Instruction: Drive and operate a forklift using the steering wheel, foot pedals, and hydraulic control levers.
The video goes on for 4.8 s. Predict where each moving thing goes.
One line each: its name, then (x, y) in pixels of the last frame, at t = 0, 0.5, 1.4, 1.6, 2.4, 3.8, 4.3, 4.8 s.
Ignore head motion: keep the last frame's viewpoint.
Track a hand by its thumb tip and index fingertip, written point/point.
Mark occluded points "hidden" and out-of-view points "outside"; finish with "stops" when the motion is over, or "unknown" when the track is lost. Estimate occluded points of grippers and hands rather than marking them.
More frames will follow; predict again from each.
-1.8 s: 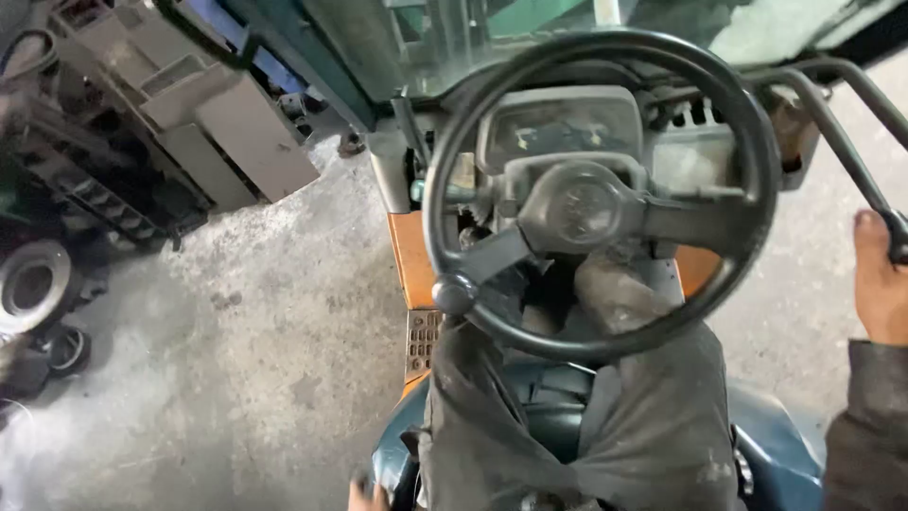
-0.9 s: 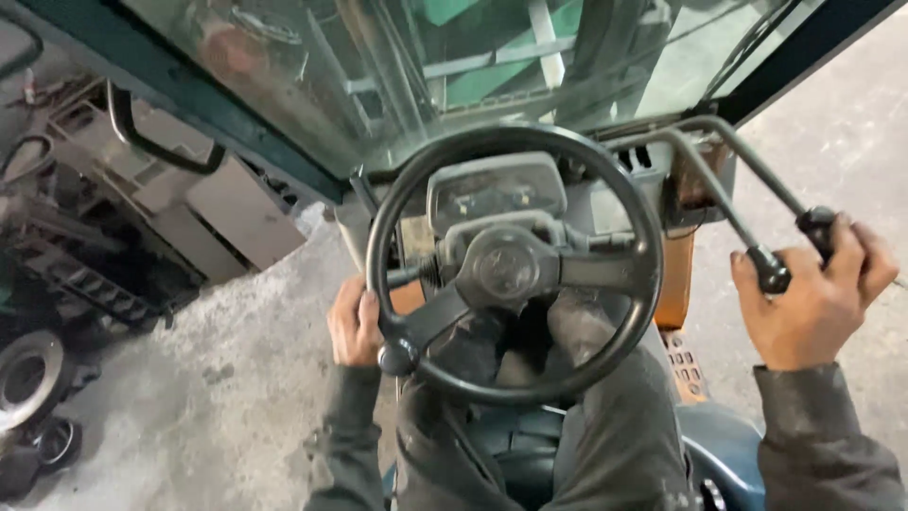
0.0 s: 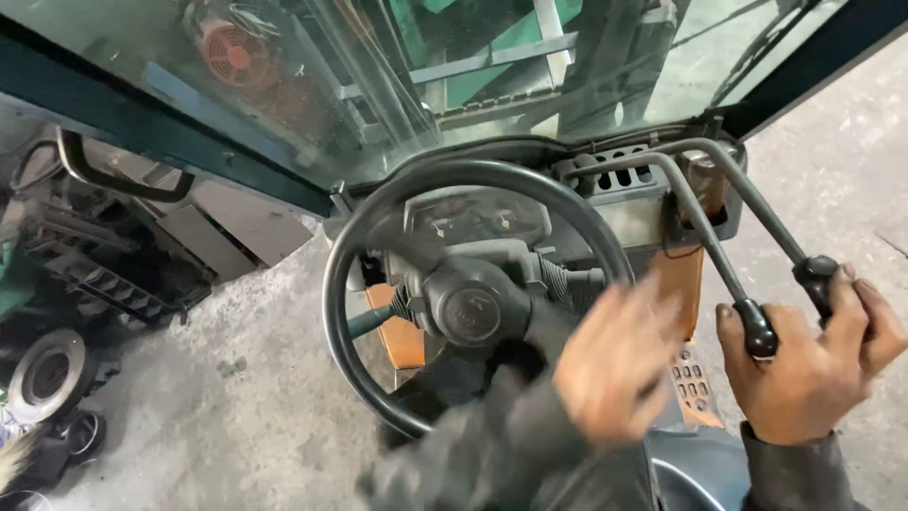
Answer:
black steering wheel with spinner knob: (480, 309) (482, 298) (485, 303) (489, 303) (486, 310) (492, 333) (471, 332) (464, 319)
hydraulic lever with button grip: (762, 210) (757, 201) (761, 209) (763, 208) (764, 199) (749, 178) stops
left hand: (635, 367)/(654, 323) (543, 176)/(527, 117) (379, 373)/(356, 349) (389, 367)/(368, 348) (384, 374)/(359, 343) (682, 421)/(687, 411) (680, 416)/(692, 406) (684, 405)/(687, 390)
right hand: (742, 317)/(768, 318) (738, 320)/(775, 323) (745, 327)/(782, 329) (743, 319)/(786, 328) (763, 321)/(775, 331) unknown

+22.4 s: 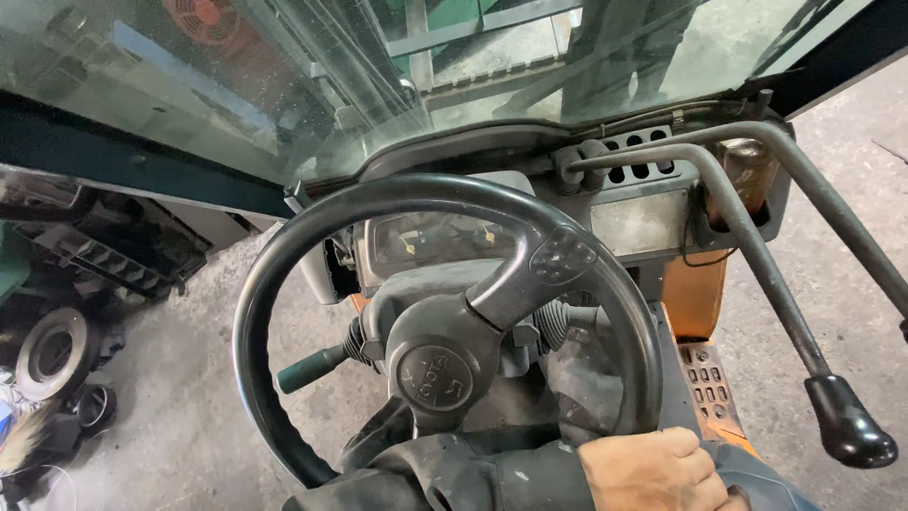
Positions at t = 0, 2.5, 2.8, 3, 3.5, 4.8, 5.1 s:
black steering wheel with spinner knob: (443, 355) (457, 363) (457, 363) (457, 363) (436, 384) (448, 380) (450, 371)
hydraulic lever with plain black knob: (763, 264) (763, 264) (763, 264) (758, 243) (741, 248) (756, 252) (750, 249)
hydraulic lever with button grip: (843, 220) (843, 220) (843, 220) (838, 197) (818, 208) (837, 213) (821, 207)
teal direction selector stalk: (312, 368) (312, 368) (312, 368) (325, 395) (314, 403) stops
left hand: outside/(741, 495) outside (271, 434)/(236, 390) (296, 414)/(306, 382) outside (292, 304)/(270, 259) outside

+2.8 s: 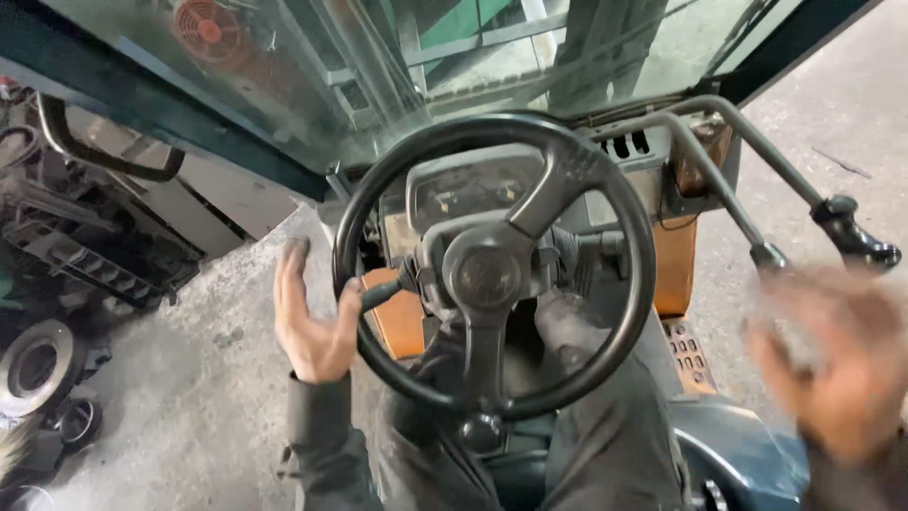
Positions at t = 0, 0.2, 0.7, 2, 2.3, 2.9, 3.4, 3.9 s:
black steering wheel with spinner knob: (490, 267) (490, 267) (478, 270) (490, 260) (488, 261) (477, 250) (471, 252) (477, 257)
hydraulic lever with plain black knob: (721, 189) (708, 169) (696, 182) (707, 180) (702, 176) (703, 175) (701, 176) (700, 186)
hydraulic lever with button grip: (782, 168) (762, 144) (750, 159) (763, 159) (751, 155) (751, 153) (757, 155) (753, 162)
left hand: (363, 288)/(340, 251) (360, 305)/(363, 288) (517, 417)/(496, 379) (380, 190)/(370, 150) (553, 399)/(563, 369) (639, 165)/(644, 131) (667, 201)/(675, 172) (670, 225)/(679, 201)
right hand: (746, 291)/(766, 263) (750, 246)/(770, 226) (741, 257)/(735, 251) (761, 260)/(751, 250) (758, 250)/(748, 242) (748, 252)/(744, 242) (751, 259)/(745, 254) (747, 267)/(740, 261)

